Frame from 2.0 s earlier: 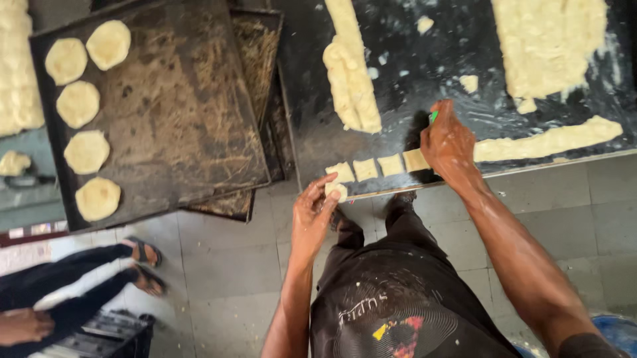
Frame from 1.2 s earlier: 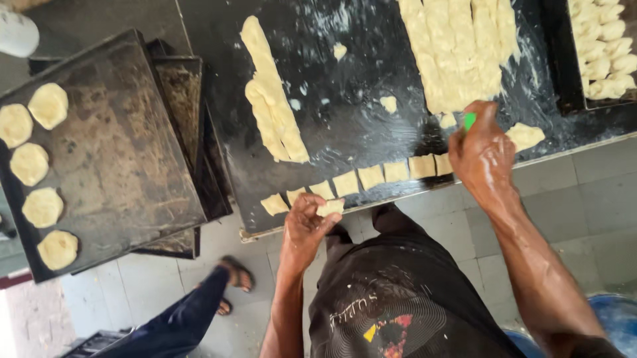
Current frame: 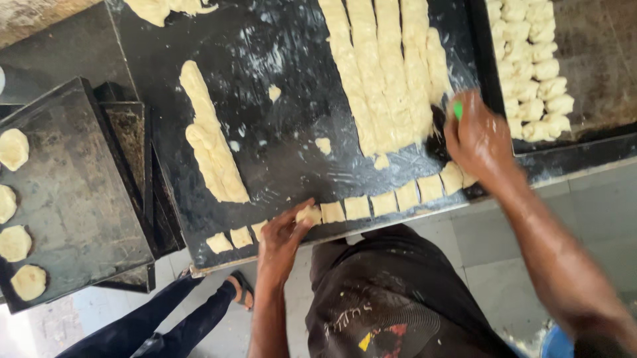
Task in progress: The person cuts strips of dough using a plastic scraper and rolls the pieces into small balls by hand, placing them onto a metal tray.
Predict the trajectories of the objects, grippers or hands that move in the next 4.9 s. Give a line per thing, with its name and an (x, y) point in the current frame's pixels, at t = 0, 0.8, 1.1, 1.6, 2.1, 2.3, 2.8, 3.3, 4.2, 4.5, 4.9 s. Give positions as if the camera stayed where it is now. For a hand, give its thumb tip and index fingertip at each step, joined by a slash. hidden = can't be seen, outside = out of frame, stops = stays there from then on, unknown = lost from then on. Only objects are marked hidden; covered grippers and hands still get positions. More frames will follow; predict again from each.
green-handled dough scraper: (456, 110) (383, 74) stops
small dough piece: (309, 215) (297, 192) (307, 211) (294, 224) (317, 195) (363, 177) (494, 74) outside stops
small dough piece: (452, 178) (452, 178) (452, 178) (452, 178) (452, 178) (452, 178) (452, 178) (452, 178) (275, 146) (286, 144) (308, 180)
left hand: (309, 217)/(307, 198) (302, 197)/(297, 181) (309, 217)/(301, 187) (295, 227)/(307, 207) (320, 201)/(322, 187) (353, 189)/(358, 165) (454, 117)/(457, 75) (379, 136)/(377, 119) (263, 152)/(258, 142) (278, 155)/(273, 145) (304, 192)/(308, 169)
right hand: (439, 112)/(454, 85) (446, 163)/(446, 157) (319, 211)/(310, 189) (309, 225)/(312, 211) (340, 271)/(333, 267) (351, 205)/(351, 190) (494, 82)/(492, 74) (547, 20)/(550, 15) (282, 181)/(269, 176) (339, 189)/(317, 180) (321, 202)/(311, 189)

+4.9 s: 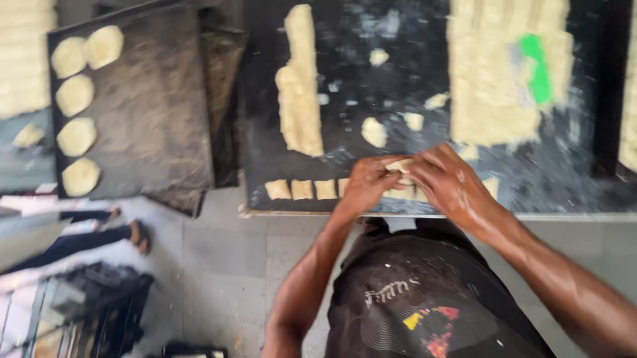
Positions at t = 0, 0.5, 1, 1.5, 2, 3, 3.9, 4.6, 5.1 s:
small dough piece: (490, 188) hidden hidden hidden (502, 153) (373, 156) (430, 152) (559, 144) outside
small dough piece: (400, 166) (422, 162) (475, 164) outside outside stops
dough scrap: (413, 121) (413, 121) (413, 121) (413, 121) (413, 121) (397, 166) hidden hidden hidden
left hand: (405, 174)/(412, 154) (428, 173)/(425, 146) (463, 171)/(465, 151) (586, 135)/(607, 91) (460, 188)/(473, 175) (373, 162)/(373, 146) (418, 173)/(417, 155) (509, 161)/(522, 154) (486, 117)/(492, 111)
right hand: (419, 189)/(413, 173) (438, 160)/(435, 151) (478, 167)/(475, 155) outside unknown

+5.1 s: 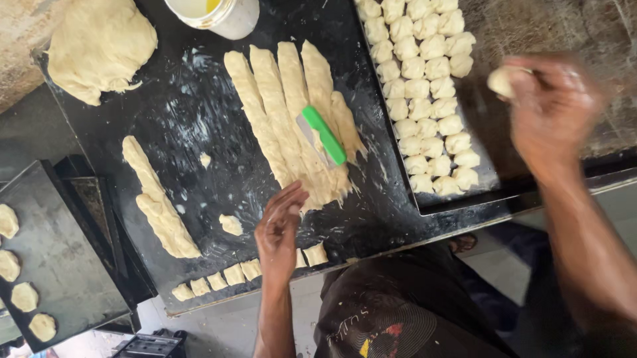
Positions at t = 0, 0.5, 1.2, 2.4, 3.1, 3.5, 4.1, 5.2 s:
small dough piece: (506, 81) hidden hidden (474, 74) (474, 74) (474, 74) hidden hidden
small dough piece: (299, 259) (299, 259) (279, 194) (302, 250) (491, 150) (473, 144) hidden hidden
small dough piece: (252, 268) (252, 268) (252, 268) (252, 268) (252, 268) (254, 264) (255, 255) (313, 254)
left hand: (298, 208)/(305, 196) (290, 265)/(288, 251) (275, 207)/(270, 192) (294, 270)/(289, 245) (316, 224)/(320, 207) (275, 266)/(270, 254) (250, 264)/(247, 247) (304, 273)/(298, 256)
right hand: (509, 75)/(504, 76) (420, 154)/(420, 147) (298, 233)/(282, 225) (304, 263)/(297, 253) (503, 137)/(472, 146) (486, 115)/(528, 56) (282, 222)/(280, 218) (310, 263)/(303, 256)

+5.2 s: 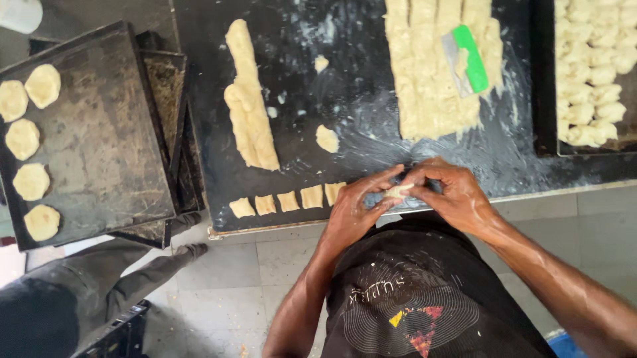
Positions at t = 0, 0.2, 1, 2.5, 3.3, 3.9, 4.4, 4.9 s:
small dough piece: (398, 191) (421, 173) outside stops
small dough piece: (334, 192) (334, 192) (334, 192) (363, 184) (402, 159) (613, 134) hidden hidden
small dough piece: (312, 197) (312, 197) (312, 197) (312, 197) (312, 197) (312, 197) (315, 191) (289, 179)
left hand: (396, 201)/(395, 183) (415, 180)/(423, 166) (338, 174)/(344, 157) (367, 190)/(374, 172) (405, 167)/(396, 156) (527, 147)/(553, 134) (317, 194)/(324, 177) (288, 180)/(283, 161)
right hand: (407, 192)/(402, 183) (435, 204)/(430, 182) outside (375, 194)/(372, 179) (443, 185)/(427, 154) (626, 129)/(624, 129) (590, 89)/(587, 77) (341, 131)/(336, 131)

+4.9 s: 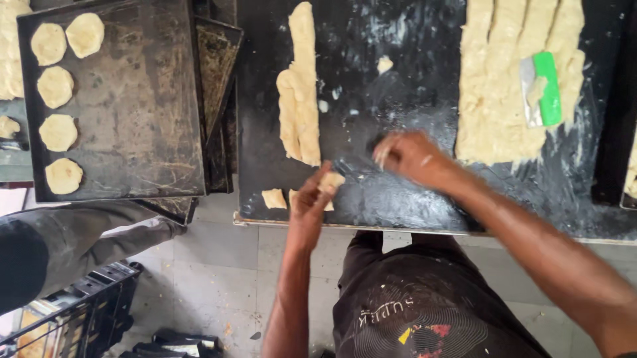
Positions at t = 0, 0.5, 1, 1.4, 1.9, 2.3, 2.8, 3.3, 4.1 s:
small dough piece: (331, 182) (357, 180) (406, 191) (486, 200) outside outside outside stops
small dough piece: (329, 198) (329, 198) (329, 198) (329, 198) (329, 198) (316, 192) (300, 184) (334, 210) (455, 175)
flat dough scrap: (383, 153) (366, 187) hidden hidden hidden hidden hidden hidden hidden
left hand: (332, 184)/(329, 163) (353, 179)/(348, 153) (402, 191)/(410, 174) (479, 200)/(481, 180) (578, 204)/(602, 177) (365, 171)/(371, 156) (292, 186)/(302, 177) (334, 217)/(336, 196) (456, 177)/(455, 163)
right hand: (392, 141)/(387, 141) (378, 167)/(368, 146) (426, 201)/(420, 187) (500, 211)/(501, 191) outside outside (484, 118)/(472, 105) (547, 72)/(541, 57) (546, 148)/(525, 140)

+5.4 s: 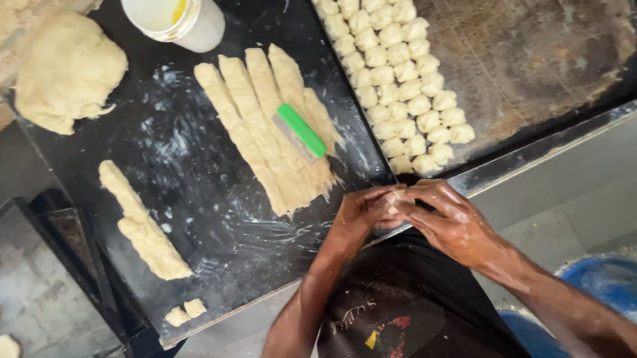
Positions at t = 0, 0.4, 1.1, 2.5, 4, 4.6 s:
small dough piece: (395, 200) (471, 154) hidden hidden (447, 168) (447, 168)
small dough piece: (177, 316) (177, 316) (174, 326) (248, 261) (390, 60) outside
left hand: (393, 196)/(404, 184) (346, 209)/(353, 184) (187, 337)/(177, 327) (255, 267)/(260, 245) (327, 167)/(312, 122) (221, 264)/(221, 250)
right hand: (407, 211)/(399, 196) (477, 148)/(477, 142) (215, 314)/(213, 298) (258, 285)/(241, 279) (405, 61)/(389, 59) outside

